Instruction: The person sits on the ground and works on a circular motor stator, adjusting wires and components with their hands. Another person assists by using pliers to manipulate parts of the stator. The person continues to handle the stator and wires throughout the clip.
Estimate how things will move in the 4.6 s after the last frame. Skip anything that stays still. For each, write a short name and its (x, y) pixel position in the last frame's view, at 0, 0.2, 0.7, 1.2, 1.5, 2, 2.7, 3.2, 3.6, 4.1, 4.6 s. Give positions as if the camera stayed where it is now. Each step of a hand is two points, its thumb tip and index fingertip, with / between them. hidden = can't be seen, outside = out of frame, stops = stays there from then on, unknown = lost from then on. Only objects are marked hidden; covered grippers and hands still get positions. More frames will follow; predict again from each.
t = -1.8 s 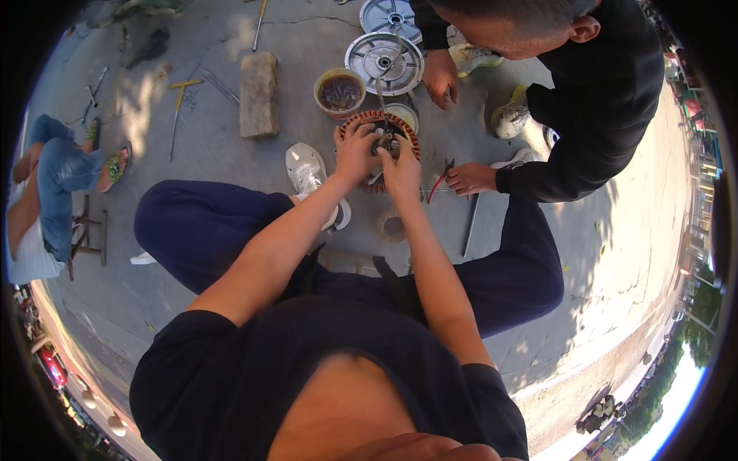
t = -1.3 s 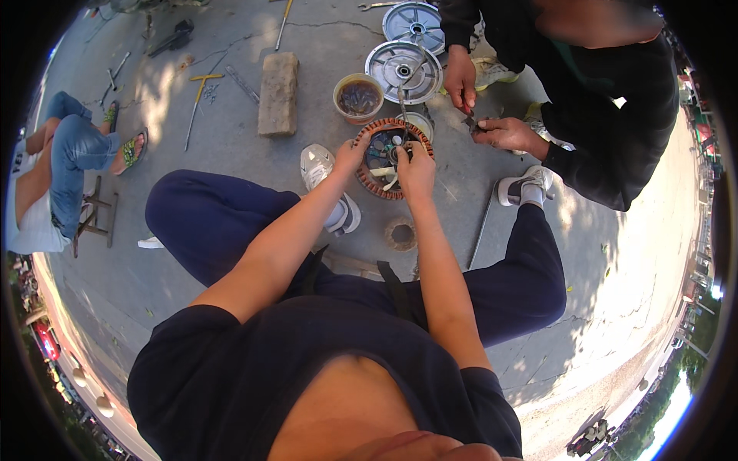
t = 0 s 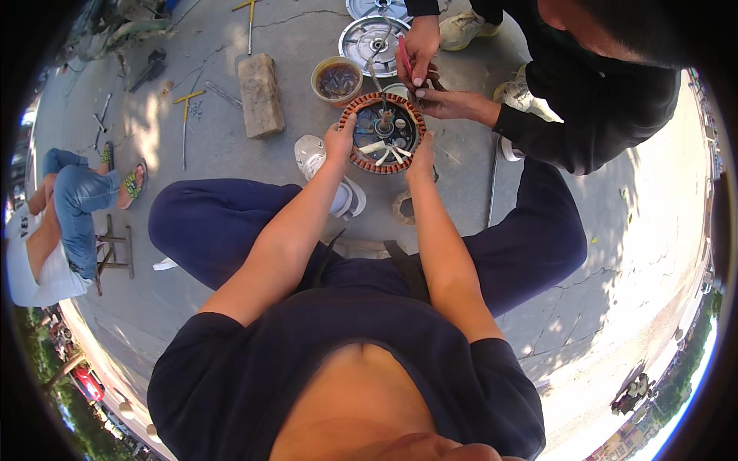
right hand: (433, 130)/(422, 141) (432, 132)/(418, 137) (424, 130)/(416, 127) (427, 136)/(419, 133) stops

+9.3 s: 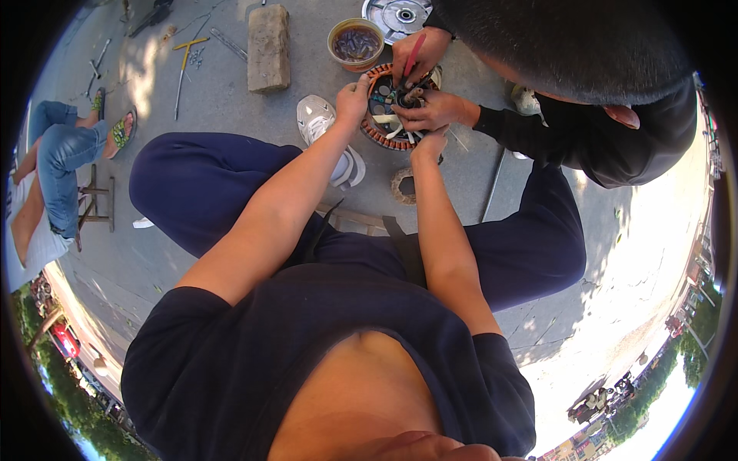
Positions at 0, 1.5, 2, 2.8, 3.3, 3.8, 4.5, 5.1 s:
circular motor stator with copper windings: (397, 106) (395, 107) (395, 107) (397, 109) (399, 107) (403, 107) (409, 108) (415, 111)
left hand: (365, 75)/(372, 90) (363, 74)/(370, 93) (364, 75)/(372, 91) (366, 75)/(371, 93) (365, 76)/(369, 93) (372, 75)/(373, 90) (389, 79)/(378, 89) (400, 80)/(382, 87)

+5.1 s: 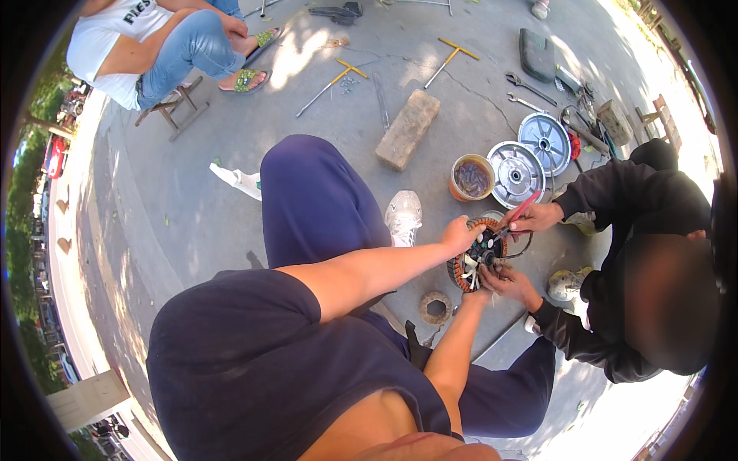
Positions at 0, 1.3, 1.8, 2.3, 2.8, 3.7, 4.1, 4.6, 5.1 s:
circular motor stator with copper windings: (477, 255) (472, 249) (469, 246) (468, 244) (471, 246) (482, 242) (481, 241) (484, 239) (485, 236)
left hand: (485, 227)/(467, 222) (475, 221)/(462, 219) (470, 216)/(458, 217) (467, 212)/(457, 217) (469, 212)/(459, 219) (485, 211)/(467, 216) stops
right hand: (497, 271)/(492, 257) (494, 276)/(482, 268) (496, 276)/(485, 269) (497, 270)/(485, 268) (451, 258)/(446, 248) (470, 247)/(463, 243) (469, 246)/(464, 240) stops

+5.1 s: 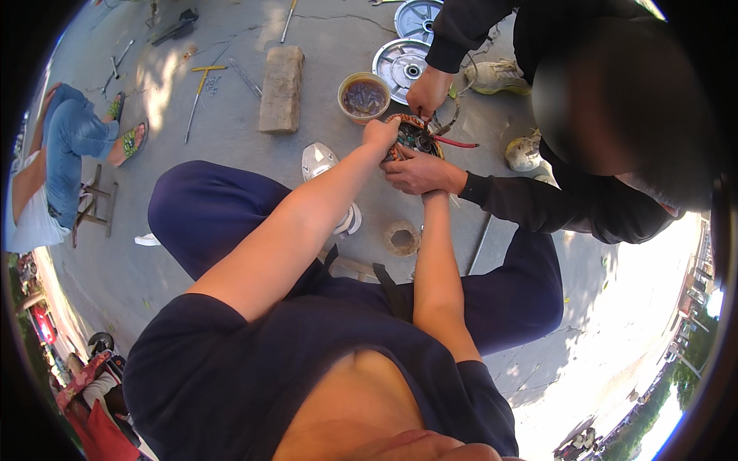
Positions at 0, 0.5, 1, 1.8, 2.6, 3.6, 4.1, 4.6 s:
right hand: (401, 162)/(386, 158) (400, 165)/(388, 157) (397, 149)/(383, 153) (394, 169)/(394, 158) (395, 165)/(393, 156) (395, 167)/(384, 156) (397, 168)/(382, 158) (432, 152)/(424, 146)

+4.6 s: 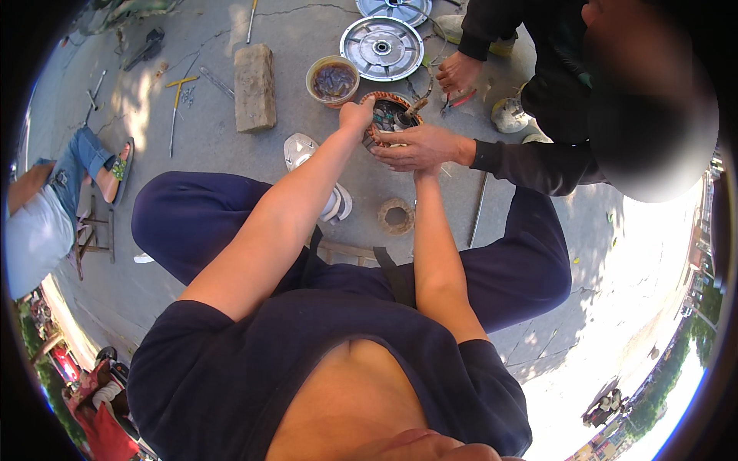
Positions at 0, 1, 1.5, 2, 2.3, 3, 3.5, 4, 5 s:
left hand: (372, 98)/(363, 113) (373, 98)/(365, 113) (369, 98)/(367, 115) (360, 100)/(363, 114) (360, 102)/(361, 118) (357, 106)/(359, 122) (360, 108)/(358, 122) (366, 116)/(361, 124) (369, 112)/(363, 123)
right hand: (413, 124)/(404, 120) (426, 137)/(424, 128) (424, 137)/(424, 127) (421, 136)/(422, 128) (423, 135)/(423, 125) (424, 134)/(426, 123) (432, 134)/(441, 128) (350, 98)/(342, 83) (357, 89)/(349, 66)

